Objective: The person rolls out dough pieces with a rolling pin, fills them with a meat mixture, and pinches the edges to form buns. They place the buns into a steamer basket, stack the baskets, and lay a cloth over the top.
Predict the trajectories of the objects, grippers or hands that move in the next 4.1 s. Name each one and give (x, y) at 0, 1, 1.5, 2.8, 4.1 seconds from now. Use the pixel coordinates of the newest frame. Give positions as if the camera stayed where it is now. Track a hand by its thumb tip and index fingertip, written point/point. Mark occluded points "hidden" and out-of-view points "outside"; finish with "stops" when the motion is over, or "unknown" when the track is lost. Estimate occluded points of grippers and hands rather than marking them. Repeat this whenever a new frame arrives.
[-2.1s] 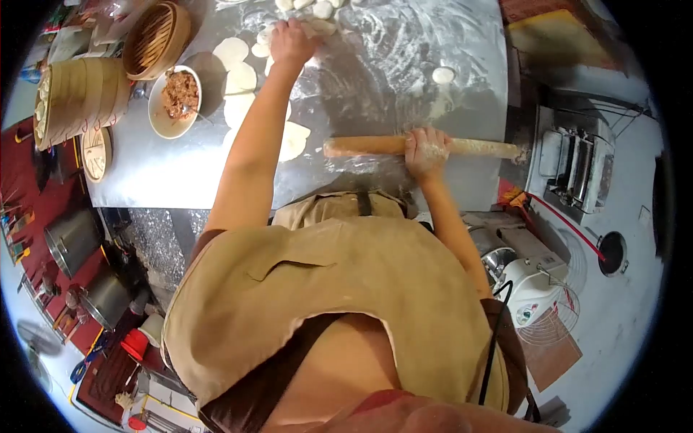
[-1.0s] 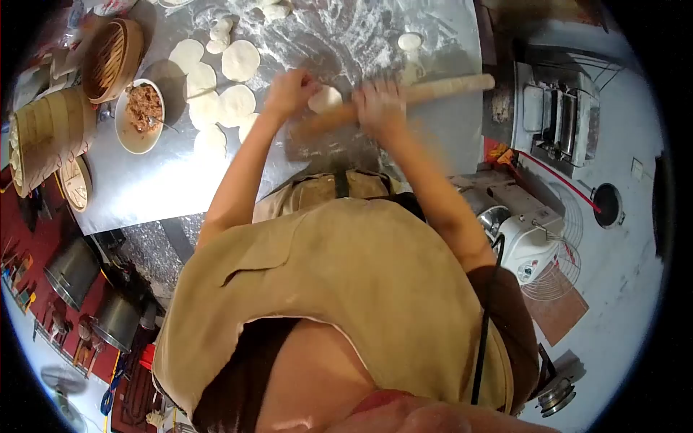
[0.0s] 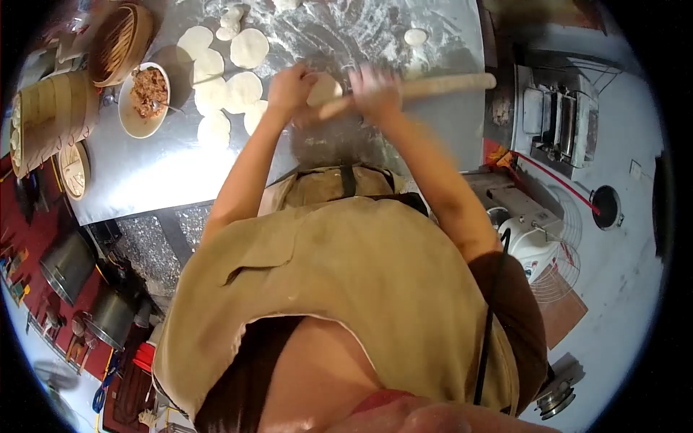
long wooden rolling pin: (396, 92) (395, 85) (422, 104) (428, 87) (429, 102)
white dough piece: (322, 91) (317, 97) (277, 57) stops
white dough piece: hidden hidden (292, 1) (372, 75) (371, 88)
left hand: (317, 78)/(307, 78) (317, 86)/(309, 81) (307, 7)/outside (363, 68)/(353, 64) (371, 81)/(362, 76)
right hand: (352, 81)/(361, 76) (357, 55)/(368, 56) (397, 99)/(403, 91) (389, 62)/(399, 58) (398, 90)/(403, 87)

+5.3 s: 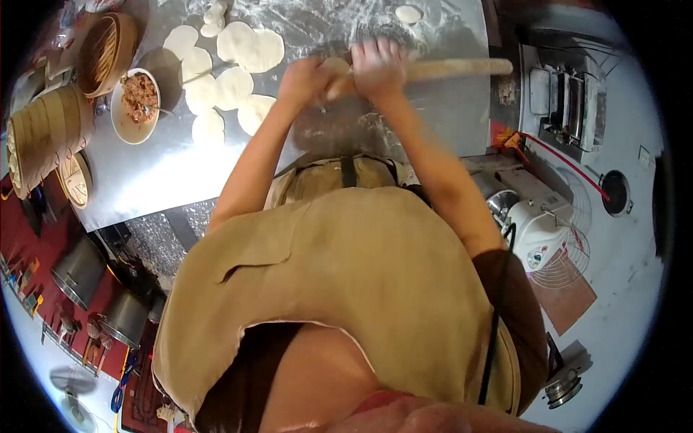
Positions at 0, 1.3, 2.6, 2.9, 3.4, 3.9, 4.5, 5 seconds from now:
long wooden rolling pin: (412, 73) (435, 89) (434, 70) (433, 70) (427, 70) (421, 74) (420, 91) (412, 68)
white dough piece: (336, 74) (235, 137) stops
white dough piece: hidden (209, 30) (347, 17) (330, 10) (346, 54) (343, 69) (331, 84) (333, 82)
white dough piece: hidden (211, 17) (368, 30) (389, 8) stops
left hand: (330, 70)/(322, 68) (217, 35)/(194, 30) (357, 22)/(342, 1) (340, 17)/(330, 0) (344, 47)/(336, 45) (342, 57)/(330, 55) (324, 71)/(315, 71) (328, 71)/(319, 68)
right hand: (353, 54)/(365, 51) (408, 83)/(412, 74) (356, 36)/(364, 20) (385, 41)/(406, 36) (381, 51)/(390, 50) (367, 46)/(379, 46) (361, 77)/(371, 74) (348, 35)/(355, 32)

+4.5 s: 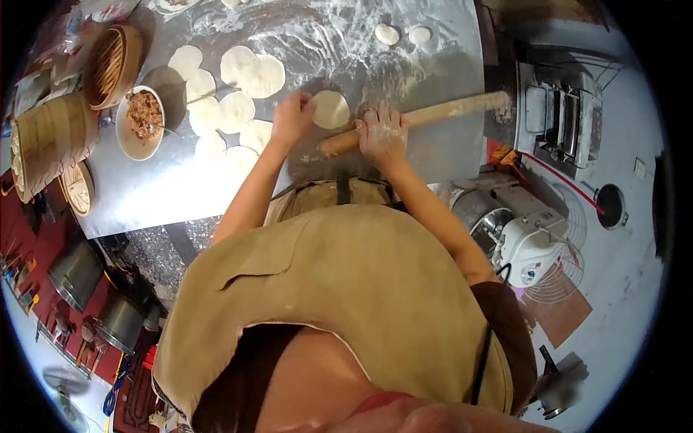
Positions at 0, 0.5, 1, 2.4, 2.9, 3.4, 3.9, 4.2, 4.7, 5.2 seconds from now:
long wooden rolling pin: (415, 119) (407, 96) (402, 101) (409, 107) (409, 89) (395, 119) (397, 95) (393, 105) (388, 103) (408, 109)
white dough piece: (329, 109) (332, 108) (310, 113) (230, 48) stops
white dough piece: hidden hidden hidden (349, 100) (343, 102) (325, 113) (322, 104) (313, 113) (307, 106) (197, 31)
left hand: (323, 98)/(315, 97) (327, 97)/(318, 94) (293, 99)/(291, 99) (346, 89)/(343, 86) (343, 85)/(330, 85) (317, 106)/(312, 105) (315, 95)/(308, 92) (306, 107)/(303, 105) (300, 109)/(291, 97) (239, 3)/outside
right hand: (358, 106)/(368, 102) (346, 63)/(353, 60) (339, 102)/(351, 100) (378, 85)/(386, 88) (361, 59)/(373, 63) (361, 102)/(368, 101) (348, 76)/(361, 76) (343, 83)/(354, 83) (346, 102)/(354, 97) (396, 105)/(400, 95)

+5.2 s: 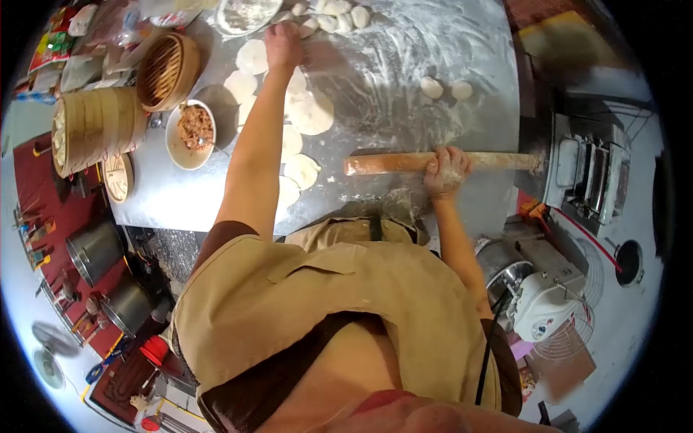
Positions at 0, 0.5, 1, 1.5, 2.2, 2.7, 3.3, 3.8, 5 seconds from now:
long wooden rolling pin: (444, 162) (444, 139) (443, 166) (437, 150) (426, 150) (424, 177) (442, 174) (451, 146) (434, 174)
white dough piece: (302, 32) (409, 125) (391, 155) (382, 139) (366, 148) (357, 158) (303, 77) stops
white dough piece: hidden (323, 42) (323, 42) (323, 42) (323, 42) (323, 42) (378, 64) (399, 134) (358, 165)
left hand: (296, 36)/(286, 24) (412, 123)/(405, 112) (388, 142)/(381, 138) (378, 138)/(372, 134) (354, 137)/(348, 135) (354, 156)/(346, 146) (384, 74)/(377, 51) (398, 130)/(396, 124) (344, 152)/(340, 152)
right hand: (433, 158)/(438, 149) (432, 113)/(436, 116) (415, 139)/(426, 133) (401, 126)/(410, 120) (392, 119)/(399, 118) (397, 174)/(405, 169) (418, 171)/(424, 162) (416, 118)/(422, 118) (399, 161)/(406, 160)

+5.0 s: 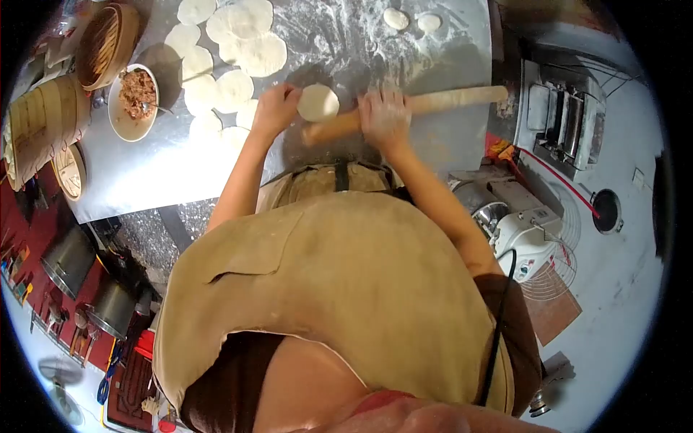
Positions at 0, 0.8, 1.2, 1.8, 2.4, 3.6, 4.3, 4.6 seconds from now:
long wooden rolling pin: (405, 107) (436, 90) (432, 84) (413, 104) (411, 98) (428, 111) (421, 123) (419, 128)
white dough piece: (396, 19) (396, 19) (396, 19) (396, 19) (396, 19) (379, 94) (364, 103) (350, 105)
white dough piece: (317, 104) (367, 75) (359, 80) (332, 97) (306, 102) (300, 97) stops
left hand: (301, 91)/(297, 93) (362, 80)/(355, 69) (352, 74)/(347, 67) (321, 89)/(317, 85) (294, 98)/(289, 87) (374, 92)/(366, 88) (358, 102)/(354, 93) (346, 89)/(339, 87)
right hand: (365, 95)/(372, 94) (398, 61)/(405, 62) (381, 50)/(391, 44) (371, 87)/(385, 89) (377, 96)/(383, 95) (400, 88)/(409, 90) (394, 105)/(405, 103) (391, 117)/(399, 112)

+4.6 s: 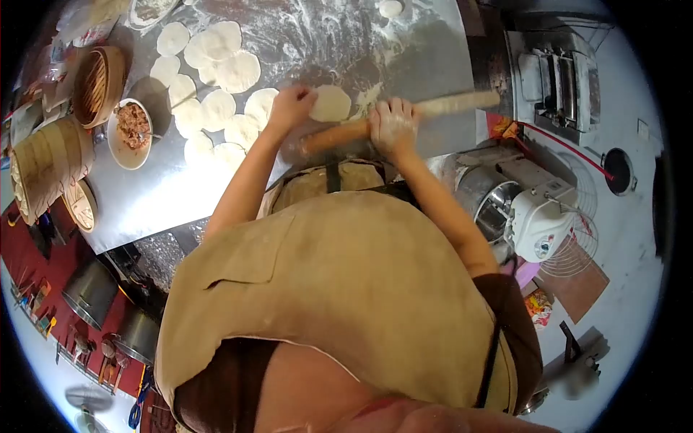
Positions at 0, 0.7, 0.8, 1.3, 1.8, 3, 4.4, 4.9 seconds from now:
long wooden rolling pin: (401, 114) (406, 100) (407, 101) (400, 95) (411, 109) (404, 91) (416, 116) (403, 90)
white dough piece: (329, 104) (337, 22) (355, 38) (346, 78) (278, 57) (250, 38) stops
white dough piece: (391, 9) (391, 9) (391, 9) (391, 9) (391, 9) (349, 79) (348, 96) (334, 80)
left hand: (322, 89)/(316, 89) (338, 36)/(341, 31) (347, 39)/(347, 35) (340, 69)/(337, 65) (258, 52)/(251, 43) (345, 74)/(335, 70) (343, 83)/(336, 82) (329, 74)/(321, 66)
right hand: (371, 108)/(378, 101) (384, 95)/(388, 91) (385, 96)/(389, 91) (371, 71)/(379, 72) (389, 110)/(395, 101) (374, 79)/(383, 77) (382, 97)/(390, 95) (371, 51)/(381, 52)

